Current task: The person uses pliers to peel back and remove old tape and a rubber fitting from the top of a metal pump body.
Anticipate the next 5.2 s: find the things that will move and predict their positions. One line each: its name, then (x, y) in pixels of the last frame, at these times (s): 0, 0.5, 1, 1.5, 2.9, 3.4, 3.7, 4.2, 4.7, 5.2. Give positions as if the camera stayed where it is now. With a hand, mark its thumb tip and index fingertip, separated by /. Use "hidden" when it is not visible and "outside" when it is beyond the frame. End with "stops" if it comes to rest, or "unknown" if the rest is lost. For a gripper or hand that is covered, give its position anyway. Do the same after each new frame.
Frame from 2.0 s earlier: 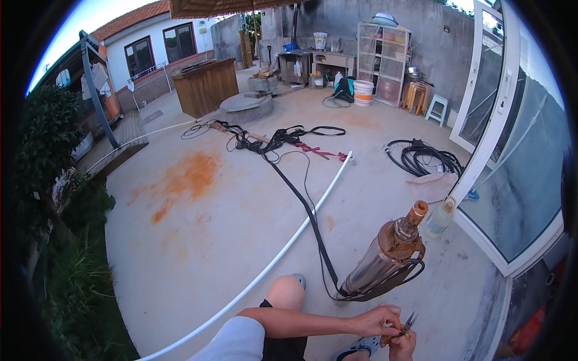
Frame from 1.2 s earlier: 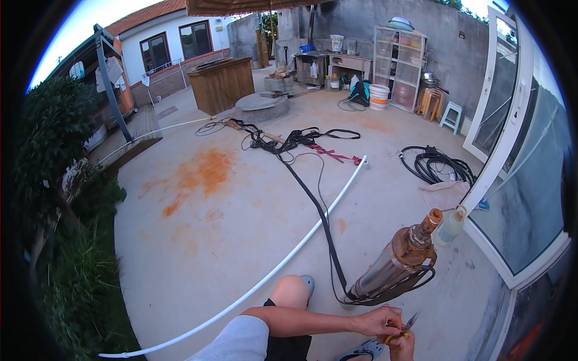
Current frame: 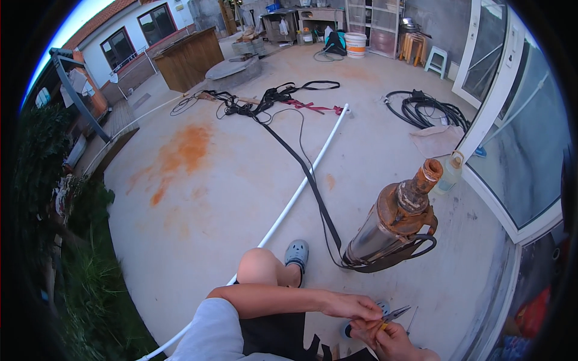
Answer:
yellow-handled needle-nose pliers: (384, 319) (373, 345) (399, 299) (398, 294) (431, 298) (471, 261) (462, 238) (462, 229) (461, 221) (446, 219)
left hand: (381, 316)/(367, 327) (370, 339)/(355, 345) (397, 295)/(388, 312) (386, 302)/(392, 299) (392, 299)/(403, 282) (410, 220)/(405, 165) (414, 215)/(417, 168) (416, 214)/(420, 168) (415, 216)/(421, 169) (407, 214)/(414, 171)
right hand: (375, 333)/(369, 338) (364, 350)/(360, 349) (398, 304)/(383, 318) (387, 306)/(381, 310) (408, 310)/(417, 283) (469, 280)/(481, 249) (470, 258)/(478, 234) (476, 249)/(480, 233) (478, 227)/(480, 215) (452, 234)/(452, 227)

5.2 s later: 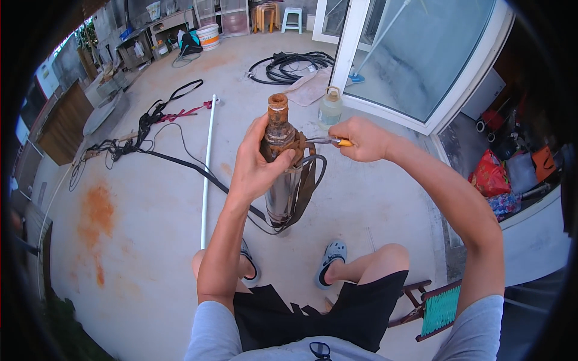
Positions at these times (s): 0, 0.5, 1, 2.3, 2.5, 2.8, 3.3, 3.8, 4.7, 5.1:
yellow-handled needle-nose pliers: (332, 140) (334, 147) (340, 129) (345, 125) (344, 124) (353, 121) (344, 142) (312, 169) (330, 172) (324, 148)
rusty metal pump: (284, 169) (283, 168) (284, 173) (287, 176) (286, 176) (287, 176) (279, 174) (274, 176) (272, 187) (271, 175)
left hand: (289, 152)/(278, 116) (289, 154)/(277, 119) (296, 150)/(280, 109) (302, 148)/(287, 108) (303, 148)/(287, 109) (303, 148)/(287, 109) (295, 152)/(282, 111) (276, 161)/(273, 116) (286, 190)/(265, 132) (294, 187)/(269, 175)
right hand: (345, 149)/(342, 143) (349, 157)/(349, 150) (356, 133)/(363, 124) (358, 130)/(362, 126) (358, 132)/(365, 129) (362, 126)/(367, 122) (342, 145)/(351, 139) (304, 175)/(314, 173) (332, 181)/(340, 174) (348, 142)/(332, 125)

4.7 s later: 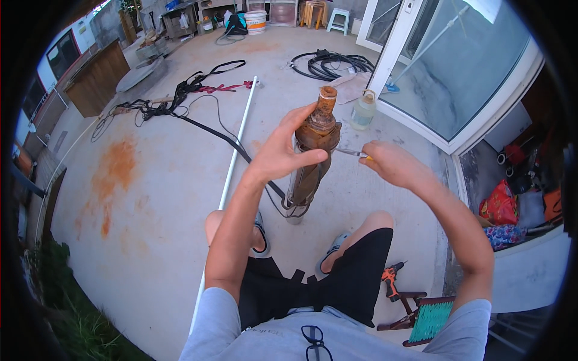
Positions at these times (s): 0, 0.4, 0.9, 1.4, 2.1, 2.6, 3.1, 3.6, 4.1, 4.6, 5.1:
yellow-handled needle-nose pliers: (360, 154) (360, 131) (381, 165) (376, 186) (384, 207) (375, 132) (367, 119) (365, 112) (359, 115) (360, 116) (369, 100)
left hand: (325, 156)/(315, 106) (329, 158)/(311, 143) (348, 186)/(342, 169) (362, 196)/(357, 193) (358, 207)/(350, 202) (328, 183)/(312, 171) (339, 176)/(328, 169) (344, 171)/(337, 176) (346, 164)/(336, 169) (340, 162)/(329, 167) (333, 160)/(318, 157)
right hand: (361, 161)/(368, 158) (380, 130)/(370, 113) (368, 191)/(351, 162) (370, 212)/(352, 192) (359, 221)/(349, 197) (386, 134)/(381, 120) (391, 109)/(380, 99) (382, 97)/(375, 86) (376, 100)/(369, 85) (373, 115)/(375, 107) (388, 97)/(380, 84)

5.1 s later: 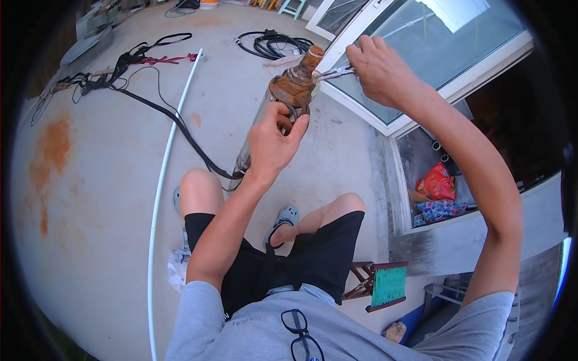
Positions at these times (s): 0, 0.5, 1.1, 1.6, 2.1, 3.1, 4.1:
yellow-handled needle-nose pliers: (346, 70) (333, 92) (325, 90) (315, 87) (308, 108) (277, 127) (314, 89)
rusty metal pump: (283, 101) (289, 97) (289, 107) (290, 111) (291, 113) (292, 104) (285, 109)
left hand: (307, 120)/(290, 118) (295, 112)/(295, 96) (281, 111)/(290, 96) (280, 111)/(291, 95) (290, 108)/(292, 93) (292, 105)/(297, 98) (285, 103)/(289, 95)
right hand: (365, 71)/(359, 59) (348, 94)/(345, 83) (340, 88)/(338, 78) (328, 81)/(329, 74) (313, 115)/(319, 112) (272, 132)/(264, 139) (330, 85)/(330, 80)

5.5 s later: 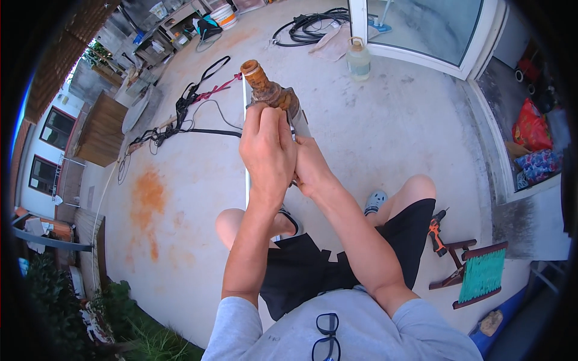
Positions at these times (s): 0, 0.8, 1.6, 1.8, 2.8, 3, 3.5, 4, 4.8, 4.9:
yellow-handled needle-nose pliers: (294, 133) (300, 92) (310, 89) (315, 92) (339, 107) (337, 111) (341, 106) (348, 111) (354, 134) (356, 135)
rusty metal pump: (284, 110) (286, 126) (288, 122) (278, 137) (289, 120) (292, 116) (290, 106) (290, 109) (286, 121) (286, 121)
left hand: (280, 116)/(279, 115) (272, 121)/(268, 112) (283, 110)/(276, 114) (262, 138)/(256, 143) (283, 121)/(268, 120) (289, 121)/(273, 121) (297, 119)/(277, 119) (297, 131)/(272, 122) (337, 149)/(362, 181) (339, 150)/(369, 172)
right hand: (282, 144)/(276, 156) (321, 79)/(312, 78) (326, 89)/(331, 85) (380, 7)/(387, 16) (342, 115)/(344, 108) (343, 122)/(359, 123) (350, 121)/(363, 119) (342, 133)/(351, 136) (341, 145)/(339, 159) (342, 146)/(341, 161)

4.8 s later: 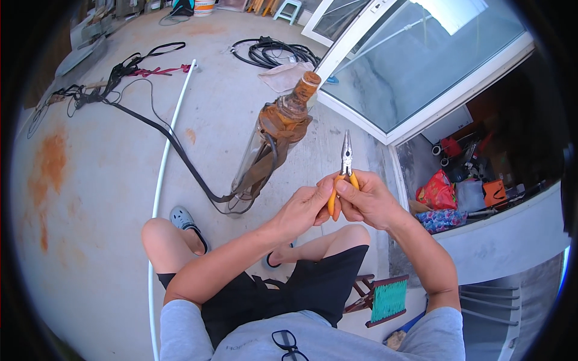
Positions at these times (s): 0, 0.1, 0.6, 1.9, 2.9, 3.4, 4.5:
yellow-handled needle-nose pliers: (346, 173) (345, 174) (337, 173) (377, 133) (327, 107) (323, 110) (298, 128)
left hand: (326, 181)/(333, 212) (326, 182)/(339, 206) (313, 177)/(336, 197) (328, 191)/(319, 177) (286, 138)/(284, 123) (288, 140)/(286, 126) (292, 120)/(268, 129)
right hand: (338, 179)/(324, 190) (339, 180)/(326, 192) (339, 183)/(320, 184) (369, 145)/(359, 123) (341, 92)/(332, 68) (329, 96)/(335, 91) (301, 126)/(304, 128)

